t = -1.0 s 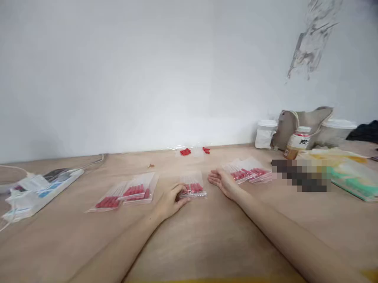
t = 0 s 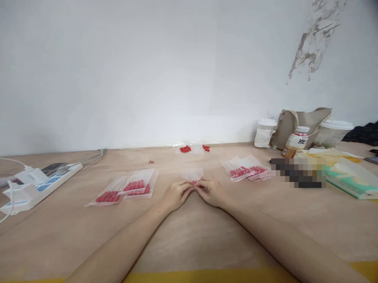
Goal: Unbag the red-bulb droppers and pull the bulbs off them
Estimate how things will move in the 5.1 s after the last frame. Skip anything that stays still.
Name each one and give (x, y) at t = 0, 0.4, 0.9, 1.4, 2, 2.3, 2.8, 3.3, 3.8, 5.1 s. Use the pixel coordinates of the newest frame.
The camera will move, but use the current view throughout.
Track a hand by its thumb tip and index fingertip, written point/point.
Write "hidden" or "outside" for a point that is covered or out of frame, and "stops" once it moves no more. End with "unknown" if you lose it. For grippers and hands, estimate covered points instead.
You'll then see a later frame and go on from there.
clear zip bag: (193, 178) (190, 178) (189, 177) (189, 177) (187, 177) (188, 178) (180, 181) (188, 186) stops
left hand: (193, 189)/(197, 188) (191, 188)/(193, 189) (191, 186)/(194, 188) (192, 187)/(195, 190) (191, 187)/(193, 190) (189, 183)/(191, 185) (197, 190)/(200, 183) (186, 190)/(189, 182) (188, 189)/(187, 183) (189, 191)/(187, 184)
right hand: (197, 187)/(194, 189) (199, 186)/(197, 188) (199, 188)/(192, 188) (200, 187)/(193, 189) (196, 190)/(194, 193) (194, 192)/(194, 189) (200, 185)/(195, 182) (202, 184)/(198, 183) (198, 193)/(197, 181) (198, 193)/(199, 188)

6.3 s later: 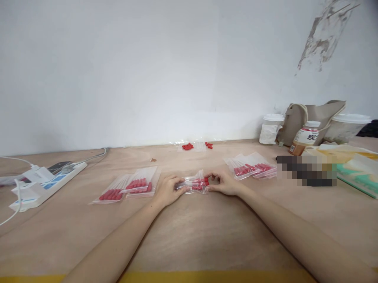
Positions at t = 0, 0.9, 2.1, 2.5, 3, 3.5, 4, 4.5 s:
pair of red-bulb droppers: (199, 181) (221, 167) (218, 172) (218, 172) stops
right hand: (207, 186)/(205, 177) (228, 166)/(228, 163) (219, 179)/(219, 171) (219, 177)/(221, 167) (210, 185)/(205, 185) (200, 191)/(200, 186) (199, 193)/(202, 186) (209, 185)/(208, 181)

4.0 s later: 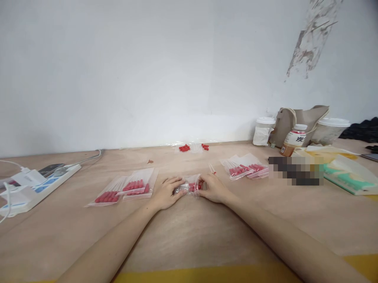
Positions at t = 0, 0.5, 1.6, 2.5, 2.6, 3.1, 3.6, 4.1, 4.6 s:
pair of red-bulb droppers: (194, 187) (199, 183) (222, 172) stops
single red-bulb dropper: hidden hidden (185, 184) (185, 184) (185, 184) (191, 190) (205, 185) (228, 167) (221, 172)
left hand: (186, 191)/(187, 181) (184, 191)/(184, 180) (182, 191)/(181, 180) (182, 191)/(181, 180) (182, 191)/(182, 179) (189, 200)/(191, 186) (186, 200)/(190, 186) (192, 205)/(196, 190) (191, 213)/(199, 202)
right hand: (196, 193)/(199, 187) (206, 185)/(205, 181) (219, 175)/(223, 174) (222, 181)/(221, 176) (221, 181)/(222, 175) (202, 190)/(201, 193) (212, 185)/(210, 185) (230, 169)/(231, 168) (221, 176)/(221, 175)

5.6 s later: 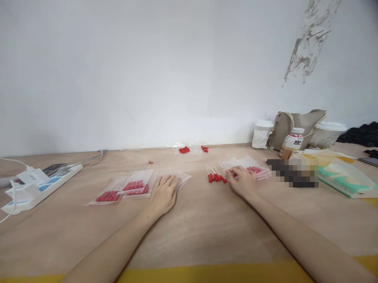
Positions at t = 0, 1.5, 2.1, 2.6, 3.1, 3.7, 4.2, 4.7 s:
clear zip bag: (175, 182) (162, 171) stops
clear zip bag: (232, 167) (198, 213) (197, 201) (193, 203) stops
left hand: (176, 189)/(181, 180) (190, 231)/(201, 192) (193, 209)/(196, 189) (200, 190)/(210, 190) (201, 192)/(203, 195) (203, 195)/(205, 195) stops
right hand: (229, 171)/(228, 174) (212, 196)/(214, 195) (204, 199)/(210, 187) (202, 197)/(215, 186) (206, 197)/(212, 187) (210, 198)/(212, 186) stops

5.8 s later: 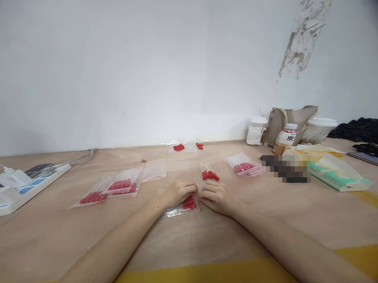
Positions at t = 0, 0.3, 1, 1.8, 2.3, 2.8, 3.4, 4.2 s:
right hand: (201, 196)/(201, 202) (201, 197)/(203, 203) (200, 198)/(201, 203) (202, 194)/(201, 198) (200, 194)/(202, 200) (200, 197)/(200, 200) (200, 199)/(194, 200) (195, 202)/(193, 192)

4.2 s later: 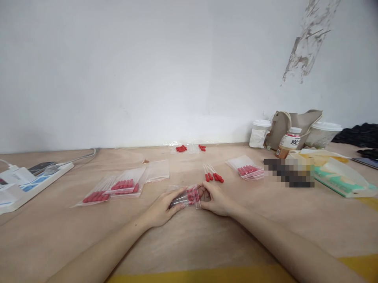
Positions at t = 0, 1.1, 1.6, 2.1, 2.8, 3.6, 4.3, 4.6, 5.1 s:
clear zip bag: (183, 197) (187, 197) (185, 196) (184, 194) (185, 195) (188, 200) (190, 200) (188, 197) (183, 204)
pair of red-bulb droppers: hidden (201, 196) (207, 192) (231, 165) (220, 173) stops
bunch of three red-bulb droppers: hidden hidden (190, 197) (190, 197) (190, 197) (191, 199) (199, 200) (204, 193) (218, 184)
left hand: (184, 204)/(188, 187) (183, 204)/(190, 193) (182, 204)/(188, 192) (181, 203)/(187, 191) (181, 203)/(187, 191) (182, 210)/(190, 195) (182, 218)/(188, 194) (178, 205)/(186, 195) (172, 197)/(165, 198)
right hand: (198, 204)/(196, 193) (208, 202)/(206, 194) (215, 195)/(210, 188) (230, 165)/(231, 164) (224, 171)/(223, 172) (198, 206)/(201, 201) (206, 202)/(207, 197) (212, 193)/(210, 188) (227, 170)/(221, 168)

